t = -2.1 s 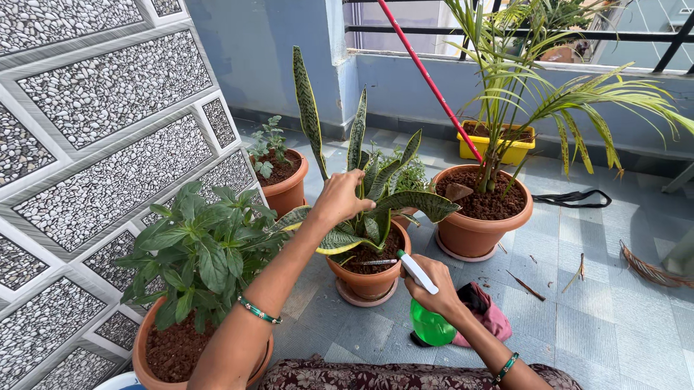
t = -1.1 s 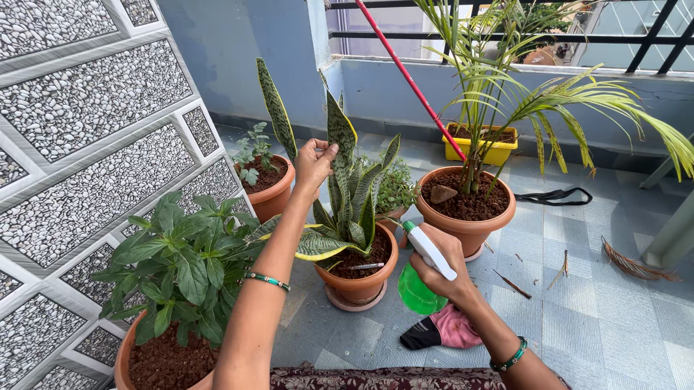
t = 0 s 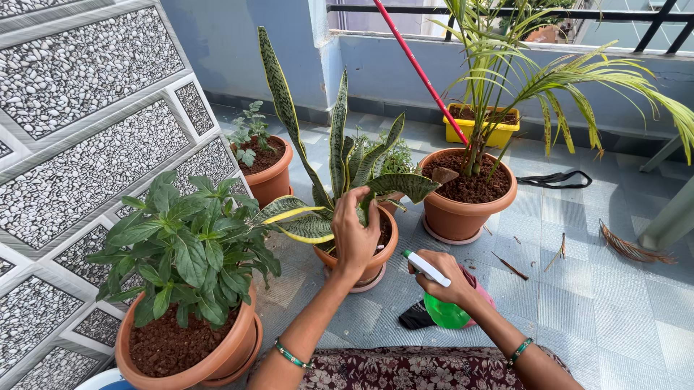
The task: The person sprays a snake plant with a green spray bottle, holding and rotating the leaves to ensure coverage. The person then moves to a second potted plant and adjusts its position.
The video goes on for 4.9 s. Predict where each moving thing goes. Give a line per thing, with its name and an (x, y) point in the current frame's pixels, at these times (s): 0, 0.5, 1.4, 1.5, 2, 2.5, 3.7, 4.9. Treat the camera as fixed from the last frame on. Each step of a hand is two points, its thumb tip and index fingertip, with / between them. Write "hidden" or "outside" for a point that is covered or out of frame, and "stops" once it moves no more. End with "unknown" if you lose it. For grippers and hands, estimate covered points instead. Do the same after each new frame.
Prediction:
green spray bottle: (444, 303) (440, 310) (506, 282) (506, 280) (516, 282) stops
snake plant in terracotta pot: (349, 233) (349, 233) (360, 220) (358, 220) (349, 226) (342, 221) (297, 193) (304, 193)
left hand: (373, 201)/(365, 191) (360, 275)/(353, 277) (365, 267)/(333, 273) (362, 267)/(333, 275) (333, 260)/(329, 265) (347, 267)/(333, 262) (305, 222)/(300, 225) (186, 319)/(143, 330)
right hand: (420, 279)/(415, 271) (417, 285)/(413, 277) (509, 256)/(548, 262) (503, 268)/(546, 284) (374, 254)/(388, 237) (363, 268)/(375, 232) (324, 202)/(328, 194) (247, 271)/(241, 277)

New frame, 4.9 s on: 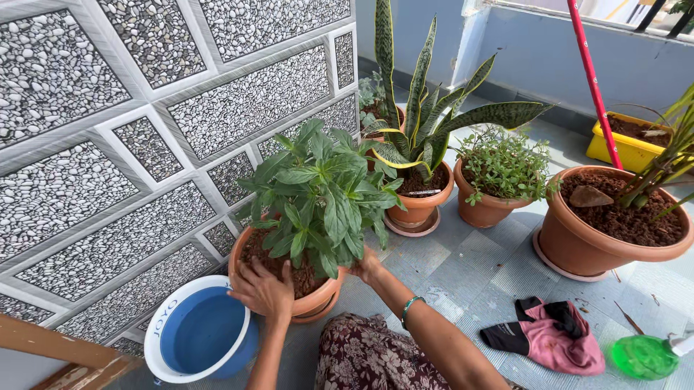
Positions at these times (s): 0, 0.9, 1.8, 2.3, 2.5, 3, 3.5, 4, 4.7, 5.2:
leafy green plant in terracotta pot: (300, 241) (365, 240) (500, 227) stops
small thin white tool: (423, 193) (423, 193) (423, 193) (428, 191) (433, 197) hidden hidden hidden (508, 255) (518, 268)
left hand: (286, 263)/(251, 260) (312, 248)/(291, 244) (511, 298)/(461, 267) (428, 194)/(425, 198) (432, 192)/(431, 196) (429, 200)/(429, 196) (431, 202)/(427, 199) (439, 176)/(434, 173) (459, 232)/(450, 227) (435, 236)/(426, 239)
right hand: (346, 238)/(338, 242) (413, 255)/(397, 260) (549, 207)/(533, 205) (539, 251)/(562, 247) (522, 255)/(548, 257) (514, 258)/(535, 256) (514, 261)/(529, 256) (517, 261)/(533, 255) (495, 252)/(496, 251) (505, 260)/(505, 264)

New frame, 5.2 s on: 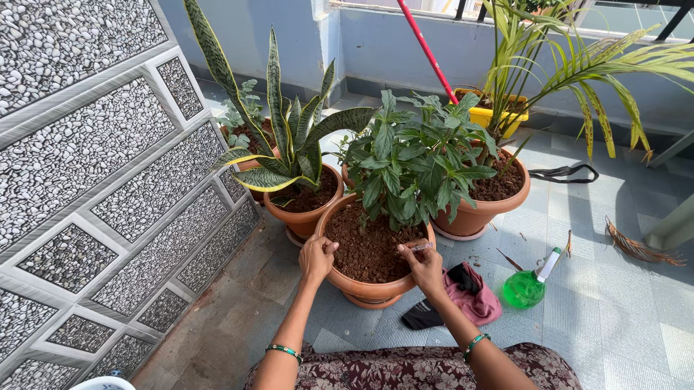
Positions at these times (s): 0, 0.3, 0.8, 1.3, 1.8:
left hand: (337, 243)/(329, 248) (334, 241)/(328, 245) (296, 216)/(292, 216) (345, 220)/(336, 215) (336, 213)/(331, 218)

